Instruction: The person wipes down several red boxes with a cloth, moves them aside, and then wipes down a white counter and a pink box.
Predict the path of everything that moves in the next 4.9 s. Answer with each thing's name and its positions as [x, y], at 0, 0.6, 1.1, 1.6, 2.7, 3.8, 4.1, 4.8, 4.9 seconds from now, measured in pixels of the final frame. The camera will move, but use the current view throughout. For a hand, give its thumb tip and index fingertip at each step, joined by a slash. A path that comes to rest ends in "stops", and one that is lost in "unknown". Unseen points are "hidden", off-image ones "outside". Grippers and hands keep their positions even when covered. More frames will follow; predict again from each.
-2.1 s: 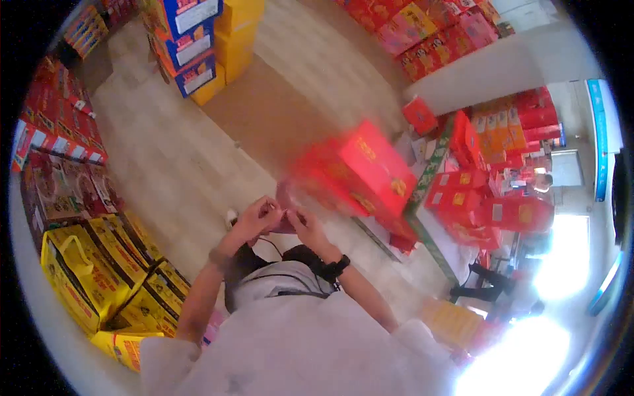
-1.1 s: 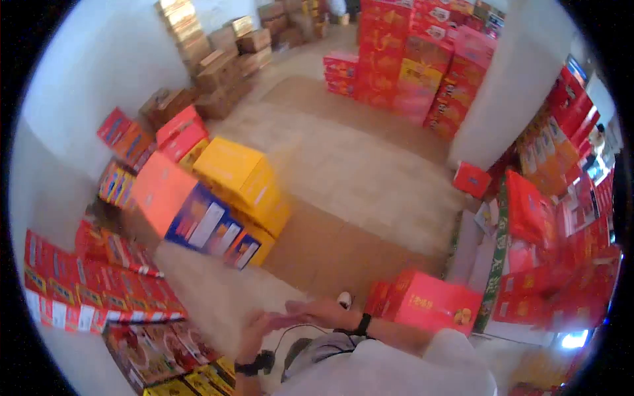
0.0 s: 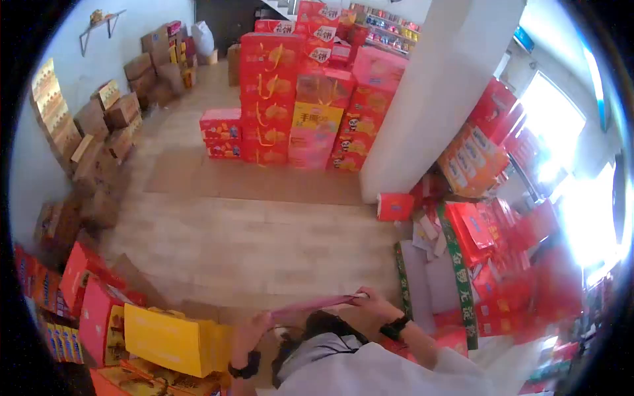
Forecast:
pink cleaning cloth: [312, 306] [285, 230] [315, 153] [314, 137] [335, 71] [319, 67] [319, 68] [313, 68] [313, 68]
left hand: [270, 315]/[265, 311] [243, 223]/[239, 225] [279, 152]/[277, 154] [293, 108]/[292, 109] [322, 71]/[320, 68] [319, 68]/[315, 65] [315, 69]/[315, 69] stops
right hand: [351, 301]/[352, 296] [323, 211]/[323, 214] [352, 172]/[351, 171] [350, 154]/[352, 154] [357, 88]/[357, 88] [322, 69]/[323, 67] [319, 70]/[320, 67] [311, 68]/[312, 69] [313, 67]/[313, 68]

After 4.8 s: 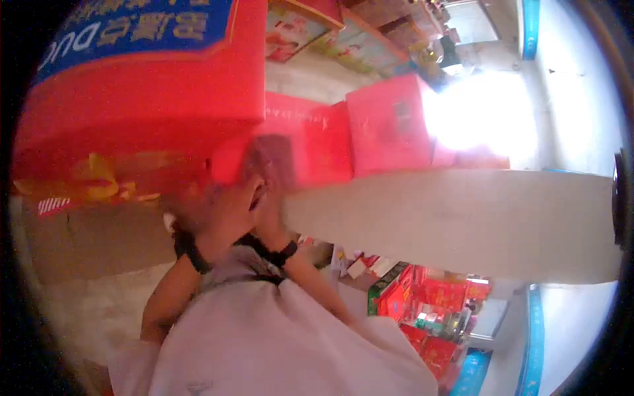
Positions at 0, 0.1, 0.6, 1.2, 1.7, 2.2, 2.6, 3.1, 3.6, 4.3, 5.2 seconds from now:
pink cleaning cloth: [260, 173] [258, 175] [344, 226] [419, 243] [388, 255] [355, 246] [368, 246] [477, 258] [475, 249] [437, 238] [435, 216]
left hand: [268, 192]/[263, 179] [262, 194]/[258, 182] [350, 222]/[350, 218] [414, 239]/[416, 232] [388, 242]/[390, 237] [369, 220]/[370, 215] [379, 212]/[379, 207] [476, 247]/[489, 242] [468, 244]/[481, 235] [428, 229]/[444, 221] [433, 209]/[433, 201]
right hand: [254, 183]/[252, 164] [263, 177]/[259, 159] [336, 227]/[339, 221] [420, 254]/[425, 259] [389, 266]/[385, 267] [341, 269]/[345, 269] [371, 270]/[376, 267] [481, 263]/[492, 280] [478, 251]/[488, 265] [439, 239]/[449, 235] [444, 208]/[449, 205]

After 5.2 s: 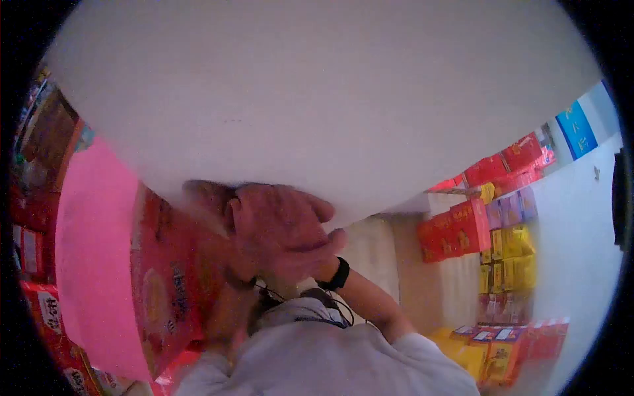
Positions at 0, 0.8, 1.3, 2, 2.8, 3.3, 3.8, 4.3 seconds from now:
pink cleaning cloth: [275, 226] [401, 219] [253, 224] [363, 217] [278, 249] [405, 269] [489, 284] [489, 271]
left hand: [263, 205]/[250, 185] [401, 214]/[391, 205] [251, 229]/[241, 222] [357, 227]/[351, 211] [256, 231]/[237, 215] [422, 242]/[417, 222] [476, 281]/[482, 272] [480, 258]/[483, 255]
right hand: [254, 218]/[251, 187] [387, 235]/[387, 215] [235, 238]/[221, 231] [392, 223]/[382, 216] [268, 275]/[267, 252] [397, 268]/[387, 260] [499, 275]/[496, 272] [493, 264]/[491, 260]

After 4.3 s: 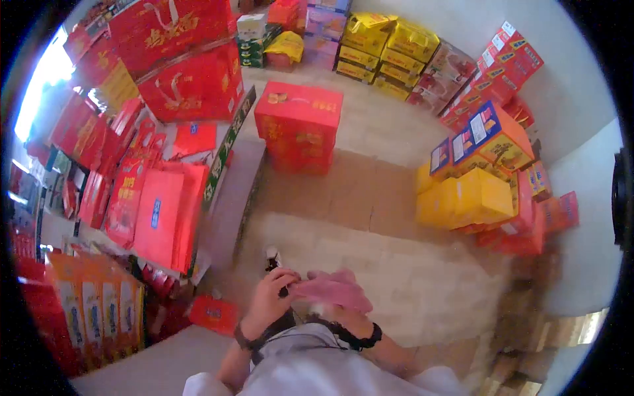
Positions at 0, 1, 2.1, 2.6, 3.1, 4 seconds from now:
pink cleaning cloth: [332, 291] [307, 94] [304, 100] [305, 102] [301, 107] [296, 105]
left hand: [297, 288]/[296, 276] [291, 79]/[288, 73] [294, 115]/[294, 101] [305, 108]/[303, 99] [299, 113]/[294, 106] [306, 106]/[300, 100]
right hand: [317, 297]/[307, 290] [321, 90]/[321, 90] [310, 109]/[315, 96] [315, 102]/[316, 98] [307, 97]/[309, 100] [309, 98]/[311, 100]

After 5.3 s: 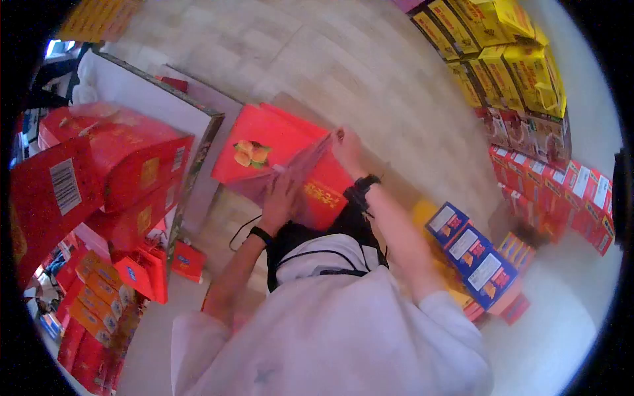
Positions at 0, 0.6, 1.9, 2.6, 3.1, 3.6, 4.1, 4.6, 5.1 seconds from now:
pink cleaning cloth: [290, 176] [305, 168] [283, 193] [343, 209] [334, 256] [325, 334] [350, 286] [313, 102] [307, 140]
left hand: [297, 196]/[300, 172] [282, 189]/[260, 168] [264, 214]/[255, 201] [281, 210]/[283, 191] [318, 272]/[331, 259] [305, 308]/[313, 303] [299, 199]/[291, 194] [247, 70]/[247, 57] [276, 193]/[280, 187]
right hand: [333, 131]/[336, 131] [369, 126]/[371, 125] [326, 153]/[330, 149] [360, 244]/[363, 238] [345, 284]/[347, 279] [351, 351]/[353, 348] [444, 328]/[445, 322] [332, 203]/[336, 199] [304, 185]/[303, 180]

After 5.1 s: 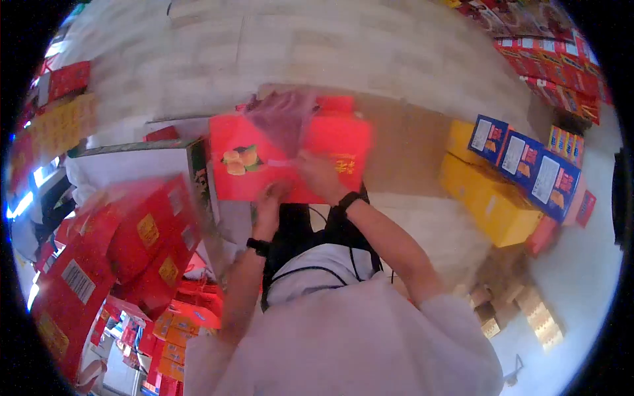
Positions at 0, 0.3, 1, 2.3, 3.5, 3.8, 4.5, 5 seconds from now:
pink cleaning cloth: [285, 119] [283, 124] [285, 121] [271, 293] [314, 161] [317, 153] [285, 118] [272, 134]
left hand: [283, 185]/[286, 178] [282, 170]/[288, 161] [285, 161]/[287, 163] [267, 322]/[269, 313] [291, 204]/[284, 192] [262, 153]/[240, 143] [269, 154]/[260, 148] [284, 156]/[274, 155]
right hand: [303, 165]/[300, 161] [300, 168]/[297, 159] [301, 167]/[297, 161] [290, 312]/[293, 310] [362, 196]/[357, 193] [383, 169]/[380, 165] [323, 115]/[319, 92] [293, 170]/[282, 161]

